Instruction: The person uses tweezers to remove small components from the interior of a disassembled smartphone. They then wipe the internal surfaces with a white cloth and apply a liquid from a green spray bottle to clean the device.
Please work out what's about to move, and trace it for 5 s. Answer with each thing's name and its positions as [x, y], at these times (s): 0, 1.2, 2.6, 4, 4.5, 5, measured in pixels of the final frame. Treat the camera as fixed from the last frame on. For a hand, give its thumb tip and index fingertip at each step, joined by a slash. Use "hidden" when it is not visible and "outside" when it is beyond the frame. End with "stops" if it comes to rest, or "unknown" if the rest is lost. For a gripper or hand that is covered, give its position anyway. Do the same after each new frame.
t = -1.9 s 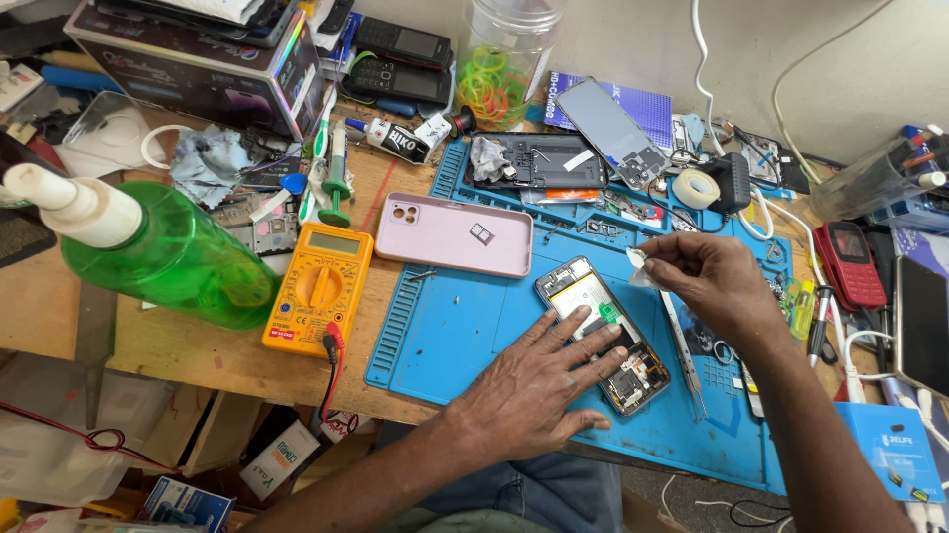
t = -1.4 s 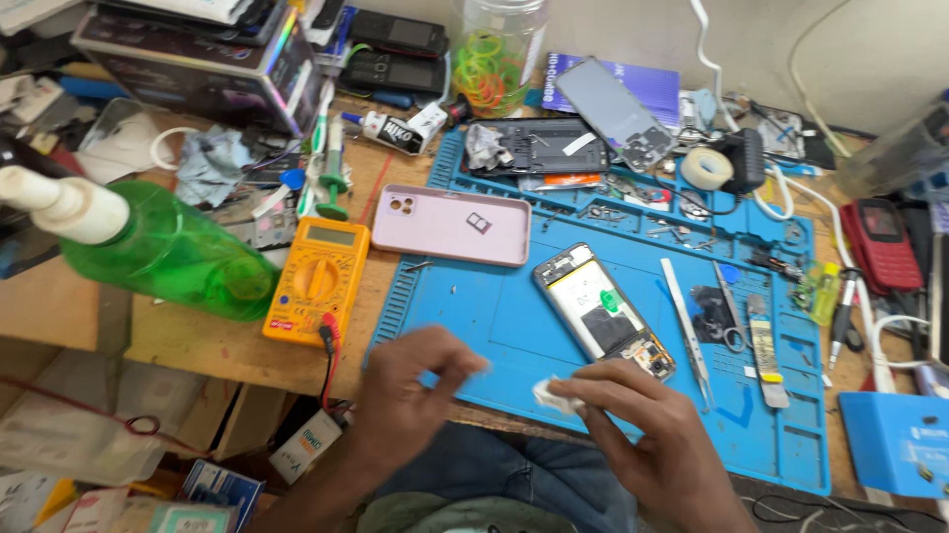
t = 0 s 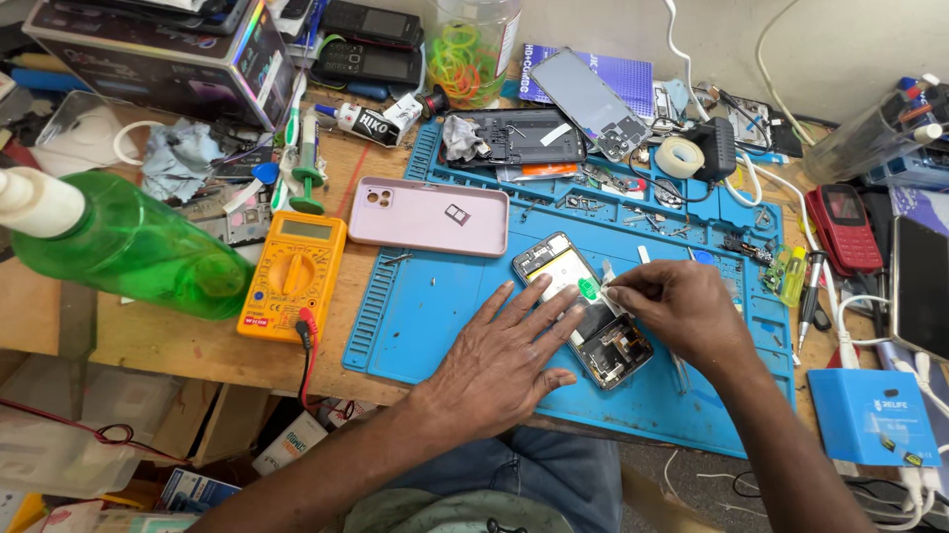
disassembled smartphone: [581, 309] [583, 310] hidden [506, 252] [506, 252] [582, 250]
small white cloth: [609, 289] [613, 285] [80, 126] outside [530, 98] [639, 273]
left hand: [573, 383]/[579, 310] [576, 388]/[578, 308] [176, 232]/outside [134, 167]/outside [201, 314]/[115, 220] [593, 348]/[600, 282]
right hand: [624, 299]/[625, 289] [624, 283]/[631, 286] [91, 134]/[90, 115] [14, 113]/outside [545, 116]/[530, 92] [662, 308]/[644, 277]

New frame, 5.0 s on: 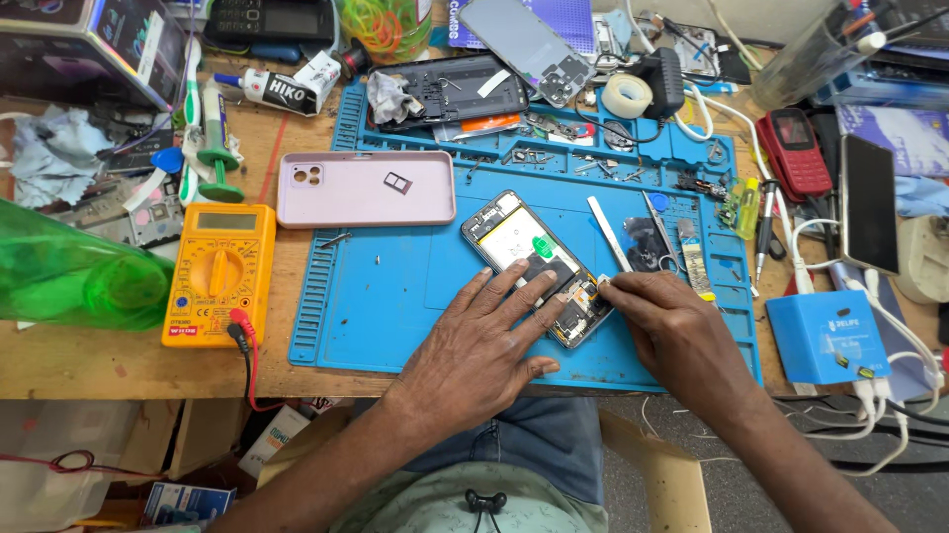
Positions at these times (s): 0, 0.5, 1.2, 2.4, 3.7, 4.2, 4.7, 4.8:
small white cloth: [603, 281] [609, 294] [579, 264] [573, 264] [545, 233] [528, 220] [543, 229] [559, 243]
right hand: [630, 316]/[609, 286] [637, 330]/[595, 288] [620, 299]/[576, 264] [580, 265]/[590, 261] [554, 231]/[562, 227] [544, 222]/[554, 218] [550, 226]/[558, 221] [562, 237]/[569, 232]

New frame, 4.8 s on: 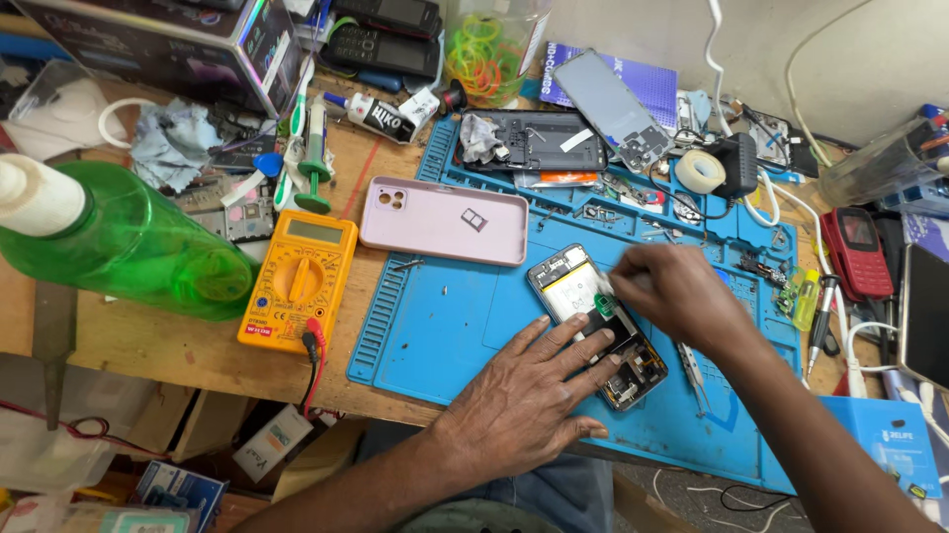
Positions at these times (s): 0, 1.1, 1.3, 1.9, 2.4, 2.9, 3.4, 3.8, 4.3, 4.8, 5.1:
disassembled smartphone: [598, 327] [603, 328] [607, 331] [607, 342] [609, 346] [587, 328] [571, 332] [563, 324] [555, 313] stops
small white cloth: [607, 281] [635, 321] [583, 252] [569, 263] [571, 264] [577, 400] [664, 332] [622, 322] [613, 296] [594, 267] [593, 267]
left hand: [606, 434]/[615, 357] [609, 438]/[621, 361] [614, 444]/[631, 366] [615, 442]/[625, 371] [621, 449]/[634, 372] [597, 366]/[565, 272] [563, 375]/[603, 311] [569, 368]/[594, 317] [562, 360]/[589, 310] stops
right hand: [611, 276]/[617, 272] [647, 323]/[653, 320] [598, 256]/[601, 250] [567, 260]/[573, 258] [583, 257]/[582, 251] [602, 394]/[599, 376] [682, 339]/[685, 323] [633, 324]/[639, 318] [624, 303]/[631, 296] [613, 286]/[622, 281] [615, 286]/[622, 279]

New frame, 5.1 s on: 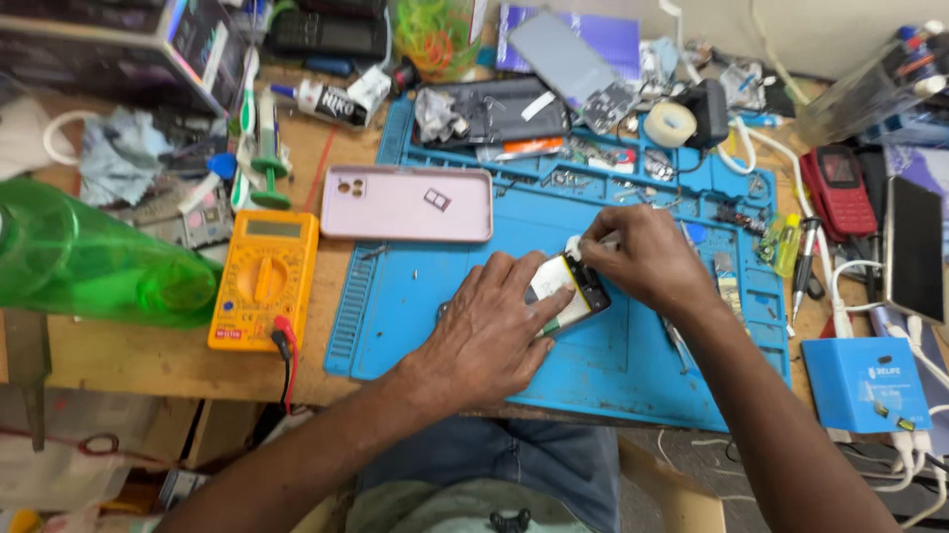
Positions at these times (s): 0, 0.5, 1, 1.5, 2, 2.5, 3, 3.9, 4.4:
disassembled smartphone: [531, 301] [535, 303] [537, 314] [532, 322] stops
small white cloth: [574, 246] [591, 273] [572, 260] [502, 294] [515, 280] [603, 258] [583, 254] [586, 268] [611, 258]
left hand: [545, 344]/[567, 291] [547, 345]/[569, 293] [498, 389]/[479, 295] [493, 388]/[467, 288] [496, 387]/[466, 290] [494, 387]/[462, 289] [493, 385]/[463, 290] [489, 382]/[460, 288] [487, 388]/[454, 289]
right hand: [596, 264]/[604, 257] [600, 263]/[607, 255] [571, 267]/[563, 262] [534, 292]/[512, 286] [551, 284]/[532, 280] [616, 260]/[611, 247] [586, 259]/[586, 251] [596, 267]/[602, 262] [612, 262]/[609, 251]

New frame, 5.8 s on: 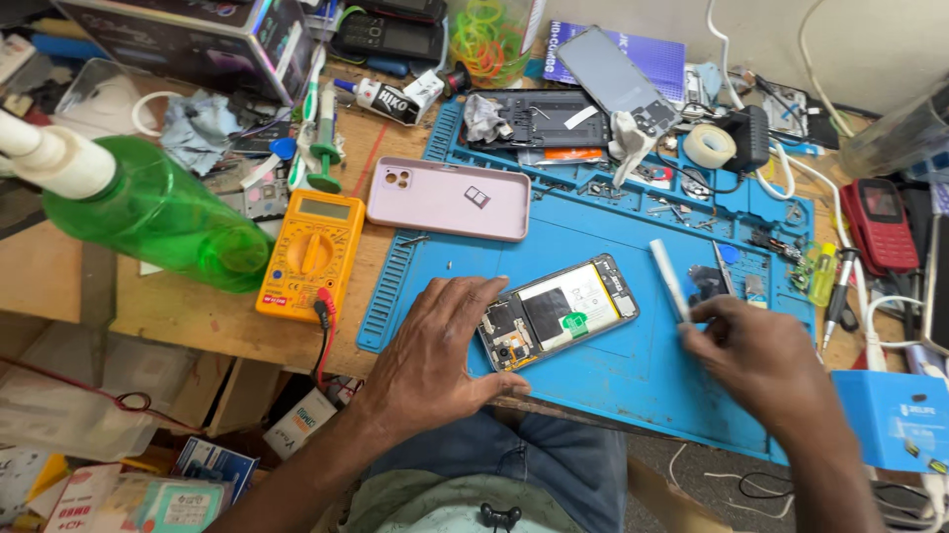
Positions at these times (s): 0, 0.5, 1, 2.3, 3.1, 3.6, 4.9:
metal tweezers: [675, 292] [722, 449] [609, 336] [532, 346] [602, 282] [626, 308] [634, 317]
left hand: [519, 392]/[495, 283] [576, 434]/[559, 430] [487, 368]/[453, 266] [493, 376]/[454, 268] [495, 377]/[458, 273] [498, 377]/[464, 273] [497, 380]/[476, 298]
right hand: [683, 331]/[701, 321] [638, 429]/[646, 401] [576, 315]/[580, 295] [524, 313]/[522, 291] [573, 278]/[571, 265] [578, 298]/[580, 273] [608, 282]/[609, 262]

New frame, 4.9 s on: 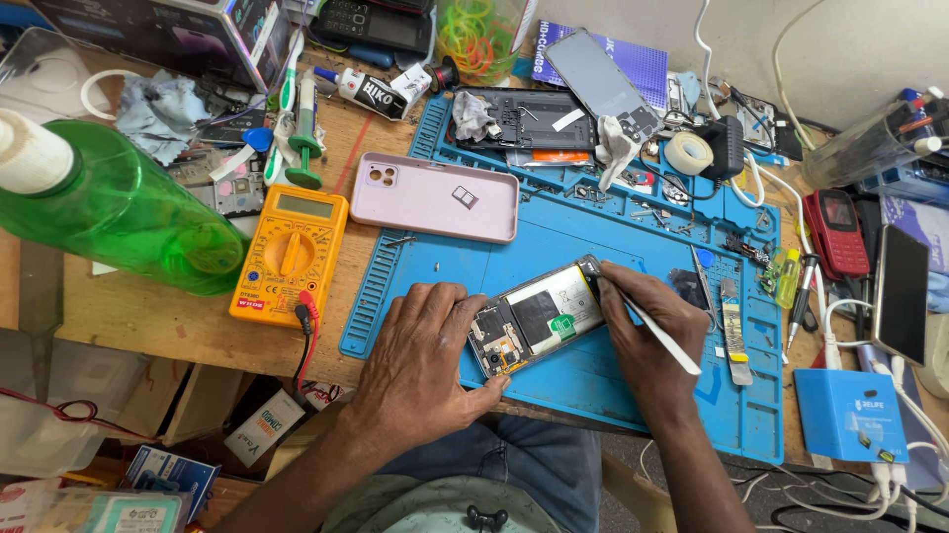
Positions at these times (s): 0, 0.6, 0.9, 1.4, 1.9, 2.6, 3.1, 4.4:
metal tweezers: [655, 329] [673, 350] [682, 358] [683, 362] [669, 318] [561, 394] [548, 388] [559, 376]
left hand: [498, 386]/[477, 301] [499, 385]/[475, 301] [498, 381]/[476, 297] [496, 380]/[475, 298] [499, 385]/[475, 302] [497, 384]/[460, 261] [490, 380]/[426, 243] [496, 392]/[419, 244]
right hand: [608, 285]/[610, 265] [619, 296]/[622, 276] [627, 303]/[630, 284] [629, 307]/[634, 288] [619, 288]/[621, 270] [526, 320]/[526, 292] [486, 343]/[482, 322] [488, 346]/[478, 325]

